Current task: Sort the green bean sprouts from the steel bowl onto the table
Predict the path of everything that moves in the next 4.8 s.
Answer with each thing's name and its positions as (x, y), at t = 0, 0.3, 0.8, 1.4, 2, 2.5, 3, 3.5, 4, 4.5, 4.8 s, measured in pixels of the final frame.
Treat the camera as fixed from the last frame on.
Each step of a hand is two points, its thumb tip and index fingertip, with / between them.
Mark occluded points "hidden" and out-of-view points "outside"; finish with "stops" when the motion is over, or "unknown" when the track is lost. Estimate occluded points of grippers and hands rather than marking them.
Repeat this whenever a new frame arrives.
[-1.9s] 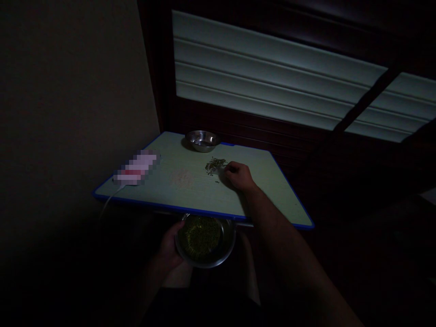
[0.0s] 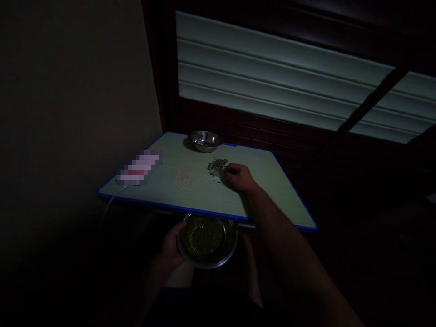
clear plastic scraper: (218, 174) (217, 175) (215, 176) (223, 172) (218, 178) (213, 183) (210, 192) (207, 200) (206, 202) (206, 202) (206, 197)
right hand: (225, 174)/(223, 175) (227, 175)/(224, 175) (224, 177)/(221, 177) (227, 172)/(227, 176) (224, 179)/(223, 174) (220, 185)/(219, 179) (217, 194)/(216, 188) (214, 202)/(211, 195) (213, 204)/(210, 198) (213, 205)/(210, 198) (214, 200)/(212, 192)

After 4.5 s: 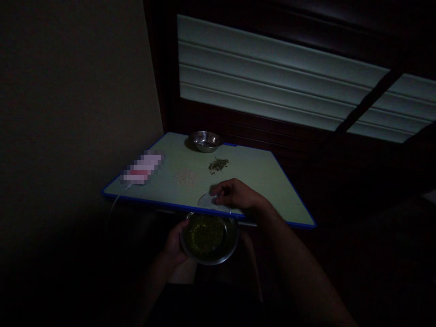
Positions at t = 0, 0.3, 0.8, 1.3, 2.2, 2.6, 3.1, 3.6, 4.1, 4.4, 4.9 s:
clear plastic scraper: (208, 201) (208, 196) (224, 168) (223, 168) (225, 170) (221, 172) (219, 173) (219, 172) (219, 166) stops
right hand: (214, 204)/(211, 197) (216, 199)/(214, 191) (226, 169)/(230, 169) (228, 169)/(227, 169) (230, 171)/(231, 171) (226, 173)/(227, 173) (225, 171)/(226, 172) (224, 171)/(225, 171) (225, 168)/(225, 168) (223, 169)/(221, 168) (223, 170)/(221, 169)

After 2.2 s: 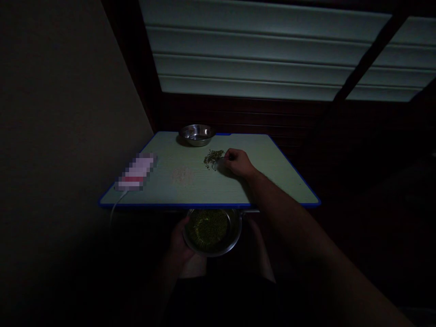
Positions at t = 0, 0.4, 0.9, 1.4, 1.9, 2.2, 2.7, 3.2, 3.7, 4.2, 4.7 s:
right hand: (226, 161)/(226, 162) (222, 164)/(223, 164) (220, 162)/(222, 163) (219, 162)/(221, 163) (220, 159)/(220, 159) (218, 161)/(216, 160) (218, 162)/(216, 161) (218, 161)/(216, 160) (218, 162)/(216, 161) (220, 163)/(218, 162) (221, 163)/(221, 164)

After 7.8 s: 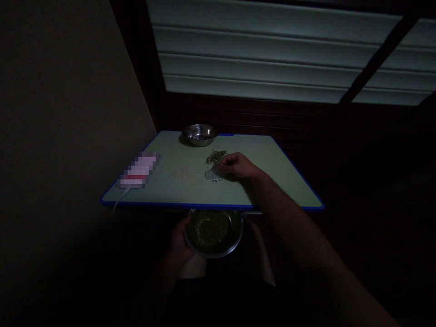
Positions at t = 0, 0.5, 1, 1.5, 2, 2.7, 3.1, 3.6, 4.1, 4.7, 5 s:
clear plastic scraper: (213, 174) (219, 173) (214, 180) (210, 188) (209, 196) (210, 197) (213, 164) (213, 161) (215, 165) (211, 164) (209, 169)
right hand: (218, 169)/(220, 169) (223, 173)/(222, 167) (218, 180)/(218, 174) (215, 188)/(215, 183) (214, 196)/(211, 190) (215, 196)/(211, 189) (221, 163)/(225, 161) (216, 160)/(219, 162) (220, 165)/(221, 166) (216, 162)/(217, 163) (214, 166)/(215, 166)

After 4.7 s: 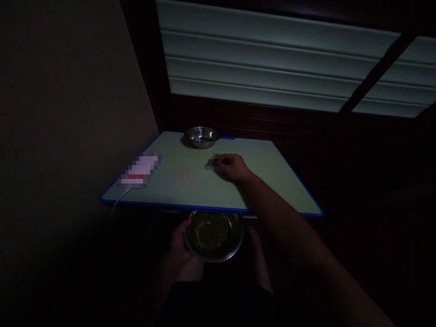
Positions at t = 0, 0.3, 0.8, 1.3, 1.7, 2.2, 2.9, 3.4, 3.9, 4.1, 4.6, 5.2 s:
clear plastic scraper: (212, 166) (210, 171) (211, 185) (208, 199) (214, 174) (233, 158) (229, 162) (236, 159) (231, 161) (231, 163) (236, 166) (233, 169)
right hand: (217, 164)/(218, 165) (215, 169)/(216, 169) (218, 185)/(220, 183) (216, 199)/(218, 198) (222, 174)/(225, 174) (239, 159)/(235, 157) (235, 163)/(233, 162) (243, 159)/(241, 159) (237, 162)/(235, 162) (238, 163)/(236, 164) (242, 166)/(241, 168) (240, 171)/(240, 170)

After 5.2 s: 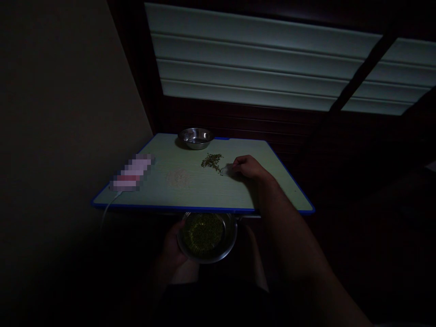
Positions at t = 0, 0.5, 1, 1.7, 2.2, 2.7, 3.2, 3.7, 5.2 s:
clear plastic scraper: (228, 169) (229, 170) (228, 170) (228, 170) (228, 170) (227, 169) (217, 176) (229, 166) (229, 167)
right hand: (235, 171)/(234, 170) (237, 171)/(236, 171) (235, 172)/(235, 172) (235, 172)/(235, 172) (235, 170)/(235, 172) (232, 169)/(233, 171) (222, 175)/(225, 175) (236, 164)/(235, 166) (235, 165)/(235, 167)

